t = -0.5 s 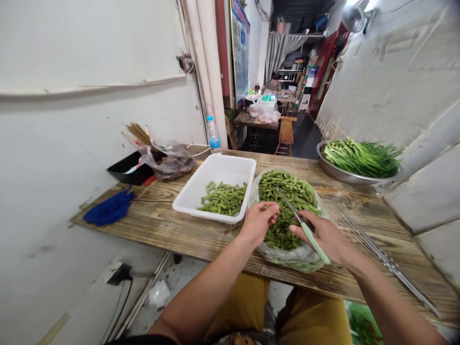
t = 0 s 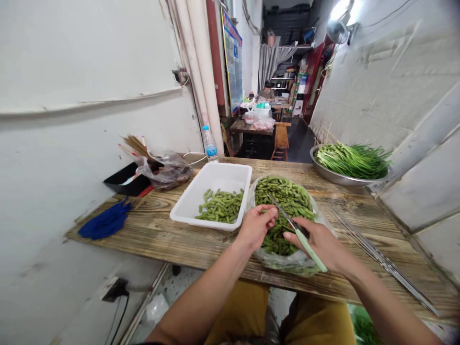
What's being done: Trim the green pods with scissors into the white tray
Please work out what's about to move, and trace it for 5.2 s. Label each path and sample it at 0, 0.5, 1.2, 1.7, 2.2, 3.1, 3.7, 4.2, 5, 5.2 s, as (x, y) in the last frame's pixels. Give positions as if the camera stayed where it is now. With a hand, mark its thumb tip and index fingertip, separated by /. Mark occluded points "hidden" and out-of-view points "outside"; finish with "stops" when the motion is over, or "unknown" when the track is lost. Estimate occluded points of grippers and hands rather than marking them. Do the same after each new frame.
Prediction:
green-handled scissors: (299, 234) (306, 233) (303, 239) (303, 240) (328, 224) (307, 233) (300, 234) (303, 233) (327, 229) (336, 236)
green bean pod: (273, 212) (270, 217) (277, 221) (281, 225) hidden hidden hidden hidden hidden hidden
left hand: (280, 210)/(275, 209) (277, 215)/(273, 214) (281, 218)/(279, 227) (285, 221)/(283, 231) (254, 204)/(254, 193) (287, 212)/(284, 212) (279, 208)/(273, 209) (280, 207)/(276, 208) (243, 195)/(243, 190) (299, 206)/(299, 208)
right hand: (286, 234)/(289, 233) (292, 235)/(298, 240) (290, 241)/(291, 240) (290, 242)/(293, 247) (314, 219)/(309, 228) (293, 234)/(300, 241) (288, 236)/(296, 242) (290, 234)/(297, 241) (320, 221)/(311, 229) (327, 224)/(318, 231)

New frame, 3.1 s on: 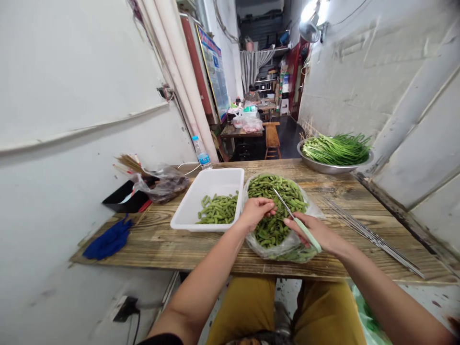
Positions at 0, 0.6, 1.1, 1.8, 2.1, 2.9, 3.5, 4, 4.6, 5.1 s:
green-handled scissors: (296, 220) (290, 223) (293, 221) (313, 214) (322, 219) (317, 223) (298, 222) stops
left hand: (277, 204)/(275, 205) (269, 202)/(265, 204) (270, 201)/(267, 202) (236, 196)/(236, 191) (289, 198)/(290, 200) (290, 197)/(290, 199) (282, 202)/(278, 208) (274, 202)/(270, 201) (280, 207)/(275, 217) (279, 211)/(274, 221)
right hand: (284, 223)/(292, 229) (279, 226)/(288, 231) (281, 224)/(288, 229) (304, 208)/(300, 217) (313, 210)/(307, 217) (306, 216)/(309, 227) (285, 225)/(298, 230) (286, 225)/(298, 234) (286, 227)/(296, 230) (286, 227)/(296, 229)

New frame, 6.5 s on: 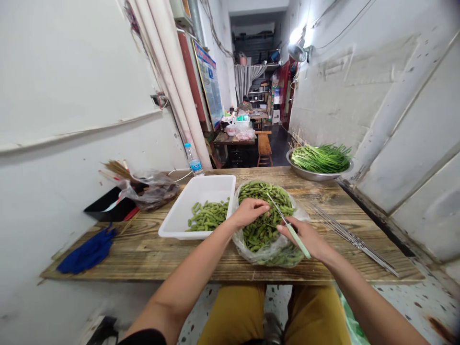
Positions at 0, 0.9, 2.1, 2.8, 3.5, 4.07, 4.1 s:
green-handled scissors: (287, 225) (282, 224) (296, 229) (283, 232) stops
left hand: (271, 208)/(271, 215) (264, 203)/(257, 206) (276, 202)/(276, 204) (267, 209)/(264, 210) (266, 213)/(264, 216) (267, 217)/(264, 223) (266, 216)/(263, 222)
right hand: (278, 227)/(283, 232) (270, 224)/(278, 233) (284, 221)/(288, 230) (270, 231)/(279, 241) (269, 236)/(277, 238) stops

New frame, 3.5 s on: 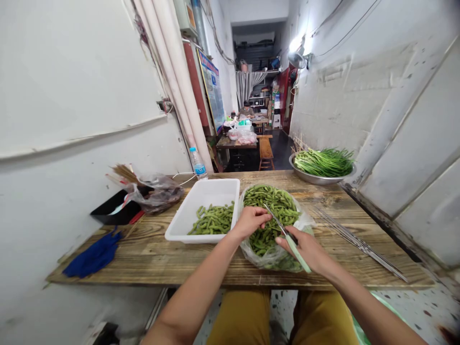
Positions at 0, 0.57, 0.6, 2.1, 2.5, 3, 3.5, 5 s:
green-handled scissors: (287, 237) (287, 237) (287, 237) (289, 230) (287, 230) (291, 230) (286, 233) (299, 232)
left hand: (272, 216)/(270, 219) (273, 219)/(270, 226) (272, 219)/(270, 225) (270, 211)/(269, 212) (270, 209)/(267, 209) (269, 207)/(267, 208) (269, 215)/(267, 217) (280, 211)/(279, 209)
right hand: (277, 239)/(284, 241) (277, 240)/(281, 241) (277, 240)/(281, 242) (278, 232)/(285, 238) (276, 231)/(284, 239) (279, 231)/(283, 236) (276, 235)/(282, 240) (288, 229)/(294, 239)

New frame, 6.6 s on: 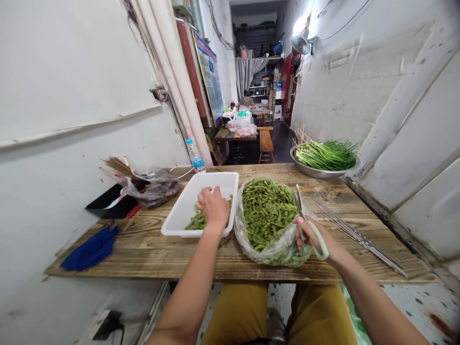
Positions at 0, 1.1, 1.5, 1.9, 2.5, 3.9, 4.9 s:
green-handled scissors: (306, 222) (298, 229) (294, 229) (294, 230) (291, 232) (315, 231) (287, 231)
green bean pod: hidden (272, 208) (267, 211) (256, 201) (269, 214) hidden hidden
left hand: (229, 198)/(229, 189) (275, 211)/(273, 210) (272, 207)/(269, 210) (259, 196)/(253, 200) (273, 212)/(274, 217) (294, 207)/(296, 209) (270, 211)/(269, 214)
right hand: (294, 218)/(295, 226) (285, 229)/(293, 238) (279, 231)/(288, 238) (280, 231)/(287, 238) (279, 233)/(287, 241) (303, 231)/(306, 238) (276, 235)/(282, 239)

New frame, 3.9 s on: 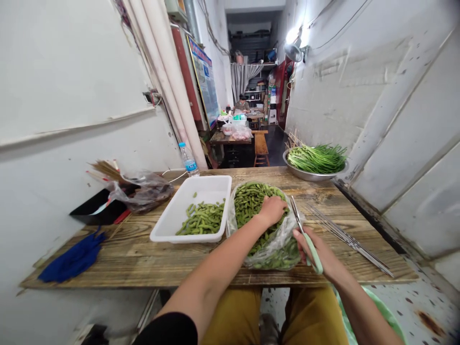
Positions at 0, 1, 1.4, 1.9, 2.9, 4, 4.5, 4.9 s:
green-handled scissors: (304, 234) (277, 235) (276, 235) (278, 235) (307, 266) (284, 230) (278, 235) (278, 236)
left hand: (285, 210)/(287, 212) (260, 215)/(259, 218) (262, 215)/(260, 219) (259, 213)/(256, 214) unknown
right hand: (293, 234)/(296, 241) (266, 238)/(272, 242) (264, 237)/(269, 243) (266, 237)/(271, 243) (296, 265)/(298, 263) (272, 228)/(279, 237) (266, 237)/(273, 245) (267, 238)/(274, 248)

